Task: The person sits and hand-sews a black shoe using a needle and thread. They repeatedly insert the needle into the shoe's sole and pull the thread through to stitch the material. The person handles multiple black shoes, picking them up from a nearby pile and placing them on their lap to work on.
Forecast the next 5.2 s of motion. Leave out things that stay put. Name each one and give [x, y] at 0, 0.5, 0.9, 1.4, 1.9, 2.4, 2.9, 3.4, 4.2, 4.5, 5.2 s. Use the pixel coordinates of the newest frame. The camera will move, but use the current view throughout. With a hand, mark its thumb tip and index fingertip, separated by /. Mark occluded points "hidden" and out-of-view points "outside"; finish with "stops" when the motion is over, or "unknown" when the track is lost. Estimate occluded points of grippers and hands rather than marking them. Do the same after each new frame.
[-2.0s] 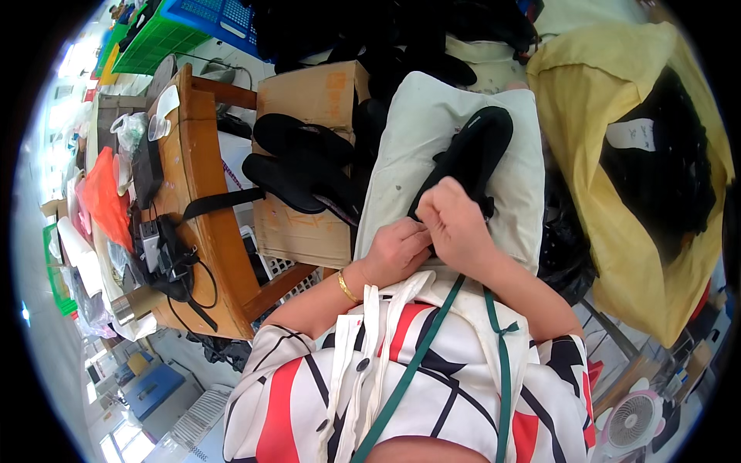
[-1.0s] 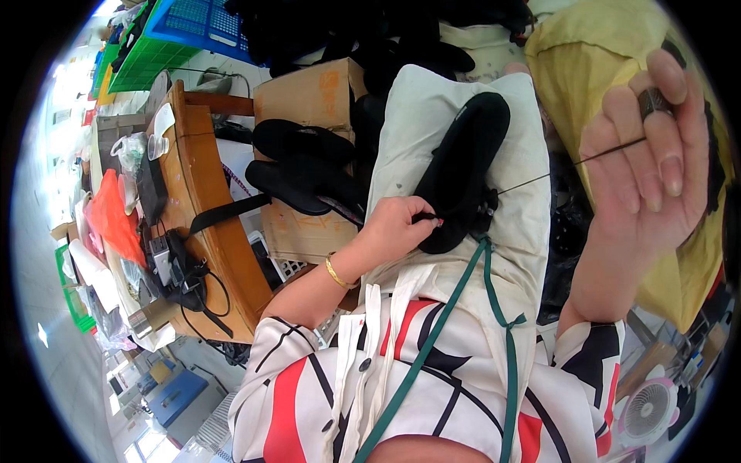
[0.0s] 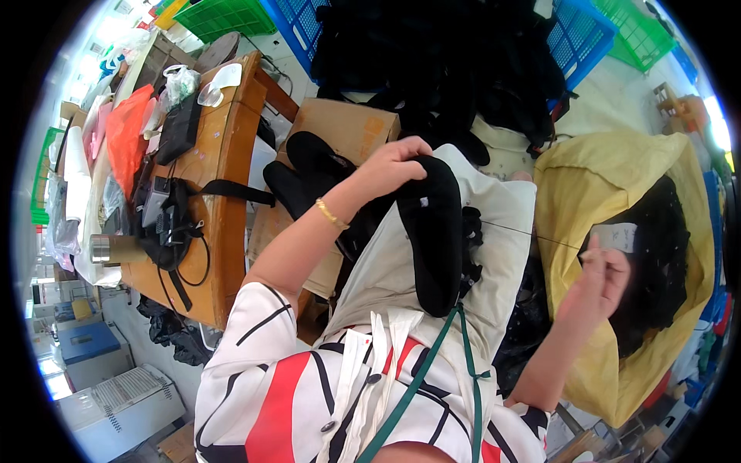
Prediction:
black cloth shoe: [433, 234] [438, 231] [435, 231] [437, 230] [434, 223] [435, 224] [436, 213] [435, 222] [437, 220] [433, 228] [431, 234]
needle with black thread: [562, 243] [465, 199] [455, 201] [480, 189] [475, 231] [480, 248] [475, 245] [472, 242] [481, 220] [460, 217] [443, 260]
left hand: [423, 171]/[430, 164] [430, 186]/[410, 215] [427, 204]/[423, 195] [431, 198]/[423, 196] [431, 205]/[421, 205] [433, 220]/[425, 213] [437, 207]/[431, 190] [426, 221]/[434, 209] [431, 209]/[432, 192] [431, 213]/[430, 194] [438, 212]/[426, 197]
right hand: [599, 256]/[603, 254] [463, 205]/[468, 196] [445, 207]/[450, 211] [493, 181]/[489, 194] [493, 208]/[490, 236] [501, 223]/[500, 245] [493, 220]/[491, 240] [489, 218]/[486, 239] [499, 198]/[492, 220] [478, 201]/[472, 220] [443, 274]/[439, 263]

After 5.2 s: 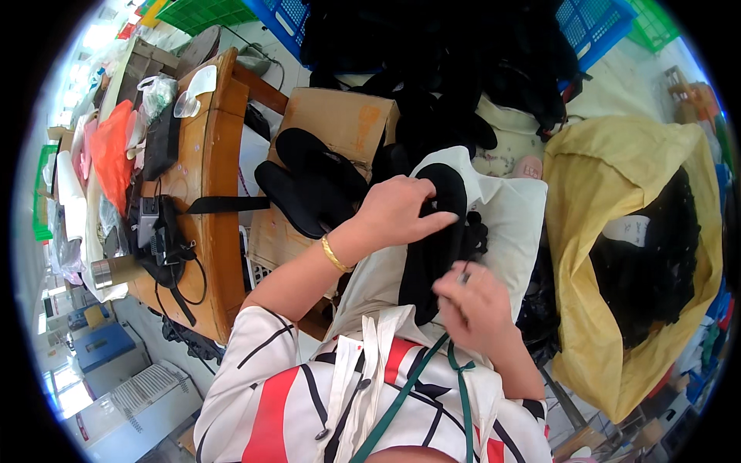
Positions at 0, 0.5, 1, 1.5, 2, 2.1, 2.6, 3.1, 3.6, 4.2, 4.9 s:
needle with black thread: [445, 284] [452, 217] [437, 210] [436, 210] [437, 210] [437, 209] [437, 208] [438, 197] [482, 181] [501, 196] [471, 189]
left hand: [442, 218]/[429, 201] [433, 202]/[419, 197] [428, 198]/[425, 199] [429, 197]/[426, 201] [432, 196]/[428, 200] [432, 196]/[428, 200] [431, 195]/[425, 203] [434, 197]/[431, 201] [438, 198]/[433, 202] [438, 197]/[441, 178] [434, 203]/[447, 186]
right hand: [445, 297]/[440, 289] [452, 230]/[445, 230] [445, 226]/[441, 221] [442, 224]/[442, 218] [443, 222]/[443, 217] [443, 223]/[445, 218] [443, 219]/[446, 217] [442, 208]/[447, 203] [498, 171]/[491, 183] [486, 207]/[484, 189] [497, 181]/[484, 193]

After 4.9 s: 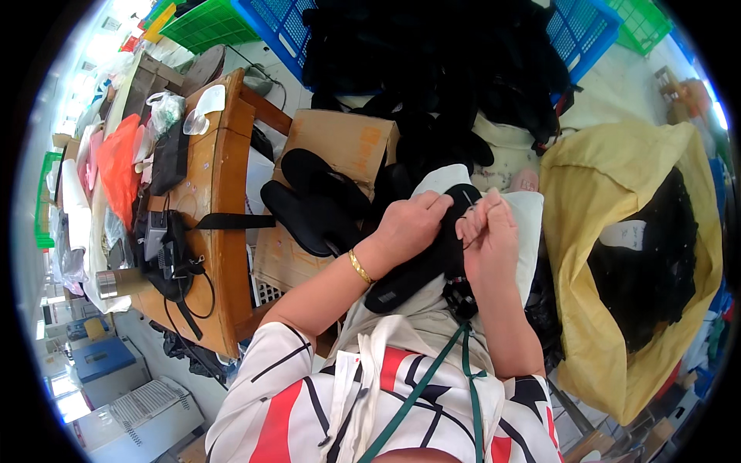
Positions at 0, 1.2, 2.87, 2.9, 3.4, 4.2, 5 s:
black cloth shoe: [426, 260] [426, 315] [434, 308] [435, 307] [427, 304] [430, 313] [436, 314]
needle with black thread: [469, 203] [475, 314] [540, 287] [540, 287] [615, 327] [482, 308] [528, 290]
left hand: [434, 218]/[447, 202] [471, 298]/[453, 300] [447, 285]/[442, 280] [448, 285]/[443, 278] [451, 280]/[447, 268] [456, 294]/[448, 296] [455, 299]/[451, 300]
right hand: [493, 194]/[481, 206] [473, 324]/[474, 325] [556, 277]/[553, 279] [556, 277]/[553, 279] [635, 336]/[636, 324] [485, 316]/[485, 314] [563, 284]/[561, 286]

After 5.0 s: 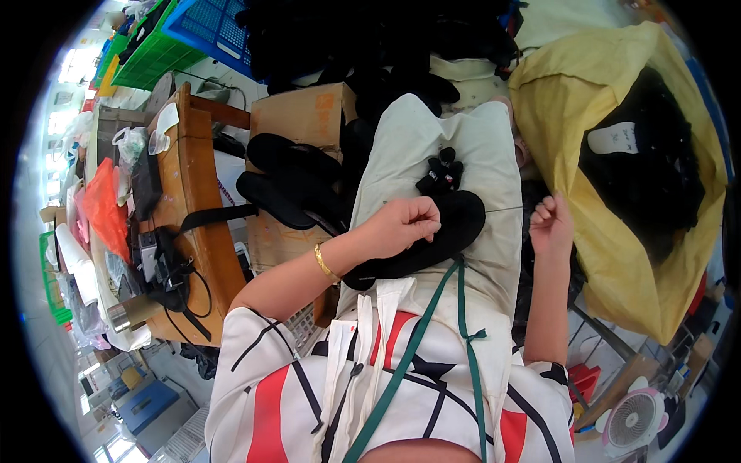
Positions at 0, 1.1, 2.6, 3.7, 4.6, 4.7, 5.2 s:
black cloth shoe: [421, 249] [427, 243] [422, 245] [424, 242] [440, 225] [443, 221] [409, 202]
needle with black thread: [521, 208] [581, 197] [494, 174] [494, 174] hidden hidden hidden
small metal scissors: hidden [457, 258] [468, 221] [464, 253] [439, 244] stops
left hand: [436, 228]/[433, 231] [450, 209]/[445, 212] [452, 205]/[445, 207] [445, 212]/[441, 211] [444, 243]/[436, 236] [442, 248]/[435, 237] [417, 230]/[424, 207]
right hand: [557, 193]/[556, 195] [685, 183]/[679, 175] [465, 228]/[484, 228] [454, 255]/[474, 246] [597, 203]/[590, 202] [527, 198]/[518, 198] [453, 207]/[472, 213]

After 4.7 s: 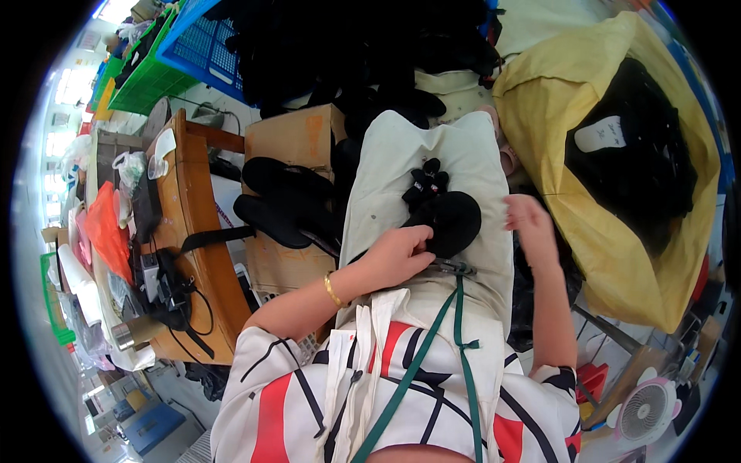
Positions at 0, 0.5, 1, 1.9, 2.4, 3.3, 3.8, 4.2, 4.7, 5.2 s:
black cloth shoe: [431, 231] [395, 215] [397, 214] hidden hidden hidden hidden hidden hidden hidden
needle with black thread: hidden hidden hidden [519, 206] [465, 213] [446, 201] [446, 207] [444, 213] [450, 214] [437, 233]
small black fabric bow: hidden hidden hidden [452, 231] [444, 204] [432, 208] [424, 212] [428, 220] [421, 227] [421, 239]
left hand: [431, 258]/[425, 247] [404, 241]/[411, 220] [402, 225]/[407, 217] [461, 232]/[454, 217] [427, 184]/[422, 191] [425, 210]/[423, 196] [427, 223]/[424, 210] [427, 228]/[424, 211] [415, 234]/[417, 223] [413, 244]/[415, 232]
right hand: [513, 202]/[505, 204] [437, 217]/[455, 221] [438, 213]/[457, 218] [531, 192]/[522, 189] [449, 215]/[455, 201] [449, 197]/[443, 202] [437, 222]/[436, 211] [439, 217]/[443, 214] [453, 221]/[447, 218] [446, 244]/[437, 235]

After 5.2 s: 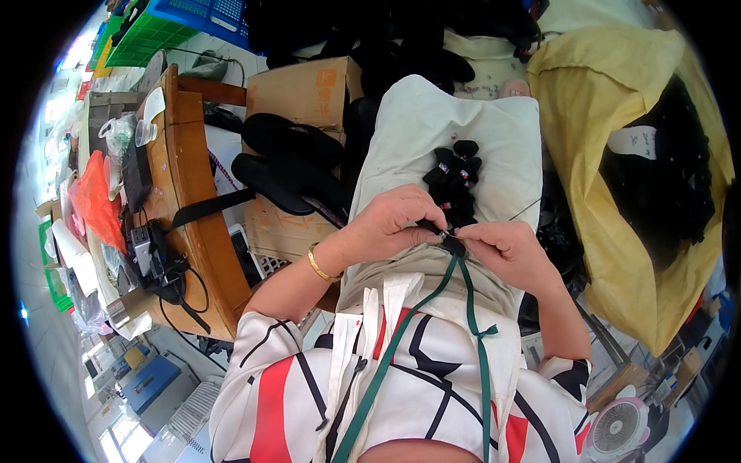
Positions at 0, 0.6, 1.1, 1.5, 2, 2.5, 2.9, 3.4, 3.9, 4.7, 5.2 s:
black cloth shoe: hidden hidden [358, 134] [358, 134] [358, 134] [358, 134] [370, 128] [353, 104] [362, 103] [415, 180] [418, 186]
needle with black thread: [463, 231] [457, 238] [459, 234] [452, 223] [554, 197] [458, 201] [470, 193] [497, 180] [489, 187] [439, 204] [556, 235]
small black fabric bow: [443, 235] [441, 242] [445, 247] [433, 224] [417, 209] [431, 186] [446, 185] [468, 182] [495, 180] hidden hidden
left hand: [434, 239]/[439, 228] [435, 250]/[440, 239] [439, 257]/[443, 247] [443, 235]/[444, 226] [421, 216]/[417, 212] [423, 201]/[422, 194] [381, 135]/[361, 139] [351, 90]/[351, 82] [288, 76]/[321, 52] [426, 204]/[431, 200] [412, 186]/[422, 184]
right hand: [470, 244]/[462, 232] [460, 250]/[454, 243] [455, 249]/[449, 229] [451, 227]/[453, 225] [636, 188]/[634, 188] [452, 205]/[454, 202] [462, 202]/[465, 202] [492, 187]/[487, 188] [501, 202]/[497, 187] [436, 212]/[437, 213] [574, 228]/[573, 220]

